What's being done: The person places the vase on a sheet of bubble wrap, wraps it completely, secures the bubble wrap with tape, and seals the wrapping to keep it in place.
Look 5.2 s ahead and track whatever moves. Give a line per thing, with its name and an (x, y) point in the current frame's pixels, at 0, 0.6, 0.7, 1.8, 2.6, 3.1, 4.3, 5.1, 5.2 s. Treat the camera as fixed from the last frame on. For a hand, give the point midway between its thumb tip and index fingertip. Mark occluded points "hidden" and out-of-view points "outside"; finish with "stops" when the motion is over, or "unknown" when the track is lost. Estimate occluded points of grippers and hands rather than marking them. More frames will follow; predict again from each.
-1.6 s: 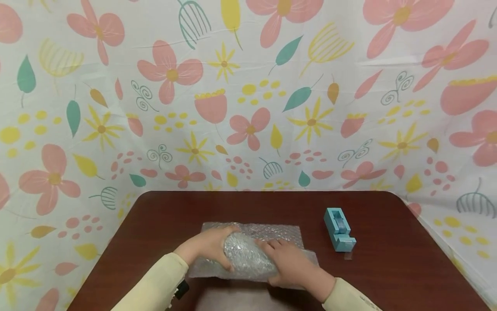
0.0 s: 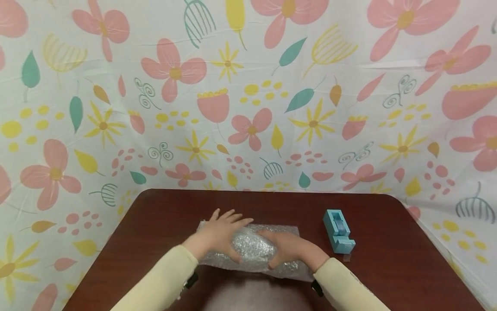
vase in clear bubble wrap: (252, 249) (251, 248) (250, 248) (251, 242) (252, 240) (253, 239) (257, 238) (258, 234) (257, 234)
left hand: (255, 240) (260, 257) (260, 256) (259, 246) (260, 244) (260, 241) (262, 237) (263, 234) (264, 233)
right hand: (271, 250) (272, 248) (272, 248) (273, 240) (273, 240) (274, 234) (273, 249) (279, 241) (280, 240)

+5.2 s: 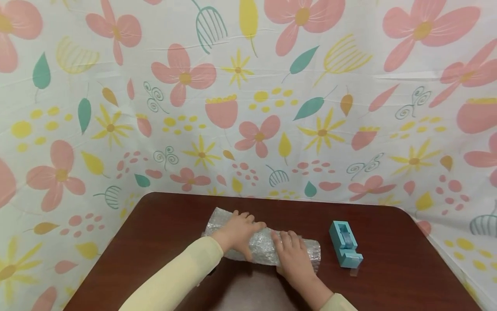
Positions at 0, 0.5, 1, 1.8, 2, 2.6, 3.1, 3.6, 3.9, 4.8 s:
vase in clear bubble wrap: (262, 243) (261, 243) (261, 239) (260, 236) (259, 234) (259, 231) (259, 228) (259, 226) (259, 227) (257, 238)
left hand: (268, 242) (270, 240) (272, 245) (264, 246) (264, 245) (264, 241) (264, 234) (264, 230) (265, 229) (262, 241)
right hand: (285, 250) (283, 248) (283, 246) (284, 239) (284, 238) (285, 235) (285, 232) (286, 229) (286, 229) (285, 241)

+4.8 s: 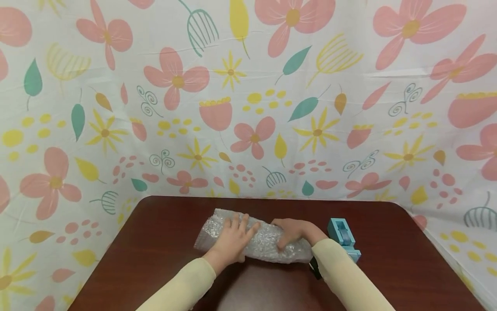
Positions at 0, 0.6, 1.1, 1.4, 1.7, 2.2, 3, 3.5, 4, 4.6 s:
vase in clear bubble wrap: (255, 239) (253, 255) (253, 258) (255, 258) (253, 256) (254, 252) (253, 248) (253, 245) (253, 243) (252, 240)
left hand: (260, 242) (258, 258) (257, 259) (257, 257) (258, 255) (258, 251) (261, 238) stops
right hand: (283, 242) (281, 257) (280, 259) (282, 251) (283, 252) (275, 256) (276, 254) (277, 249) (276, 247) (277, 244)

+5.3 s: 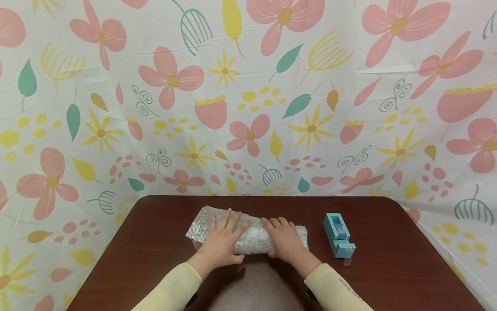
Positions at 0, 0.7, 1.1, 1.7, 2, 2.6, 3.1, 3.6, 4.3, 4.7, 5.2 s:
vase in clear bubble wrap: (249, 234) (250, 231) (251, 230) (252, 231) (252, 233) (252, 235) (253, 246) stops
right hand: (273, 237) (274, 231) (273, 229) (273, 232) (273, 234) (276, 233) (272, 251) (273, 247) (272, 246) (271, 243) (252, 233)

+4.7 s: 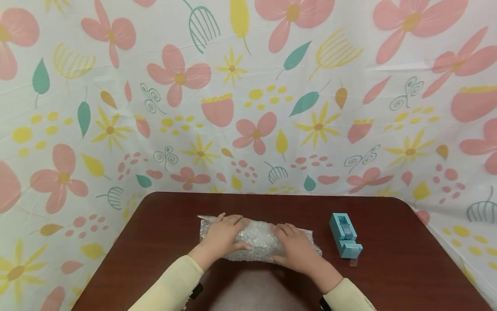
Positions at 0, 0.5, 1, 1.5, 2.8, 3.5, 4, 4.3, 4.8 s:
left hand: (257, 235) (257, 233) (255, 232) (257, 231) (260, 234) (257, 237) (259, 243) (261, 247) (263, 245)
right hand: (277, 241) (258, 231) (262, 222) (268, 231) (284, 241) (285, 240) (286, 235) (286, 233) (290, 229)

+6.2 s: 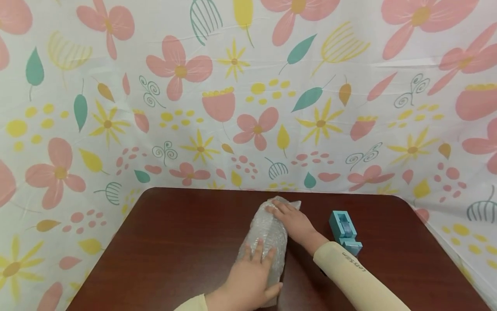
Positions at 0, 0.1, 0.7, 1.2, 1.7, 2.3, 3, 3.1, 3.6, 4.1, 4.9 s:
left hand: (287, 266) (285, 261) (274, 250) (275, 251) (278, 254) (275, 248) stops
right hand: (285, 215) (285, 215) (286, 214) (280, 213) (276, 212) (270, 211) (269, 206) (270, 206) (269, 206) (270, 205) (299, 212)

